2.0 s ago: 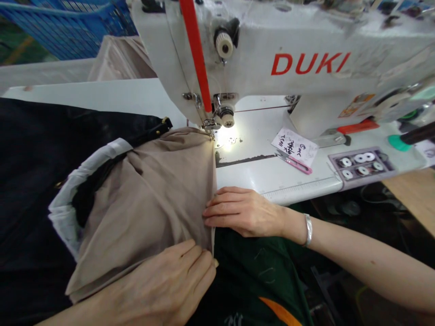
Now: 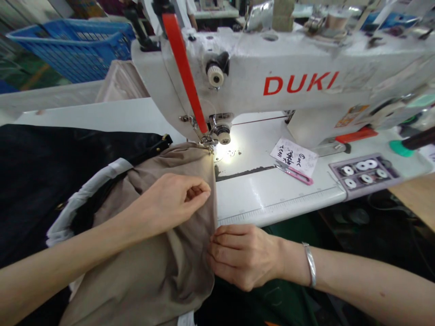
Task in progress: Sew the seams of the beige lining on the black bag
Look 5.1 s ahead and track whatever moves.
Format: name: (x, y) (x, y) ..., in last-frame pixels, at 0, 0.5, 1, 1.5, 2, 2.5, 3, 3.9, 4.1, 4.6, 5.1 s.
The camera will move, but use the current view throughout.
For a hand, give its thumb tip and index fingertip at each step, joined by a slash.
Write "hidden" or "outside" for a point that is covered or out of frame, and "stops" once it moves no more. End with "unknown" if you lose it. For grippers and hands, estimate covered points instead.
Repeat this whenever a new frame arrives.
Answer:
black bag with beige lining: (119, 213) (128, 202) (128, 199) (130, 197) (132, 195) (126, 207) (126, 207) (126, 199) (125, 197) (126, 193) (127, 184)
left hand: (208, 195)/(205, 198) (213, 194)/(205, 201) (211, 193)/(202, 199) (215, 192)/(211, 193) (217, 195)/(215, 201) (212, 201)/(215, 186) (211, 203)/(214, 180) (214, 196)/(217, 179) (215, 196)/(218, 179) (214, 190)/(217, 173) (213, 183)/(216, 167)
right hand: (212, 269)/(220, 266) (211, 268)/(218, 265) (212, 261)/(219, 261) (213, 263)/(222, 264) (214, 265)/(222, 265) (211, 267)/(221, 267) (213, 266)/(224, 267) (220, 263)/(224, 261) (221, 261)/(222, 259) (221, 255)/(229, 251) (221, 241)/(232, 243)

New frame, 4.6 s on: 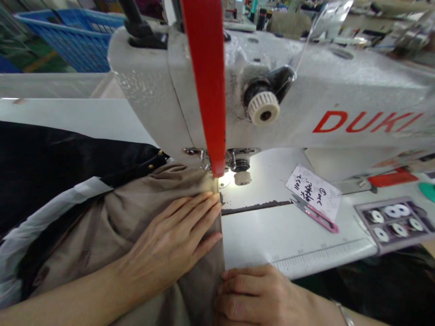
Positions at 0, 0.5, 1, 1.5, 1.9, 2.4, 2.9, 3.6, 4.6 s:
black bag with beige lining: (95, 235) (99, 222) (101, 214) (104, 204) (113, 193) (117, 201) (106, 199) (110, 186) (93, 212)
left hand: (217, 232)/(222, 206) (216, 220)/(222, 197) (214, 209)/(220, 191) (212, 199)/(219, 189) (210, 195)/(221, 182) (209, 204)/(216, 194) (209, 208)/(220, 191) (204, 194)/(218, 186) unknown
right hand: outside (220, 317)/(233, 315) (221, 292)/(227, 294) (219, 268)/(225, 274) (219, 261)/(224, 264) (219, 279)/(221, 274) (224, 276)/(216, 269) (218, 246)/(213, 243) (217, 238)/(213, 233)

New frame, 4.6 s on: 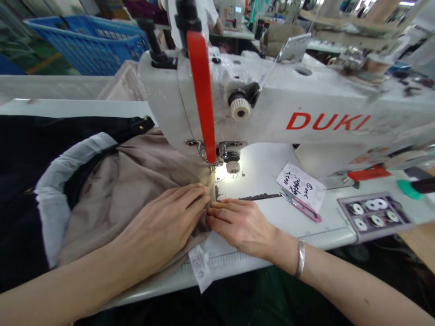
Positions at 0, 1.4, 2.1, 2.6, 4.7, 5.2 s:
black bag with beige lining: (105, 195) (117, 179) (117, 170) (120, 165) (117, 158) (115, 155)
right hand: (211, 224)/(208, 221) (213, 220)/(208, 221) (211, 205)/(208, 207) (211, 198)/(210, 201) (223, 191)/(216, 187) (225, 188)/(213, 177)

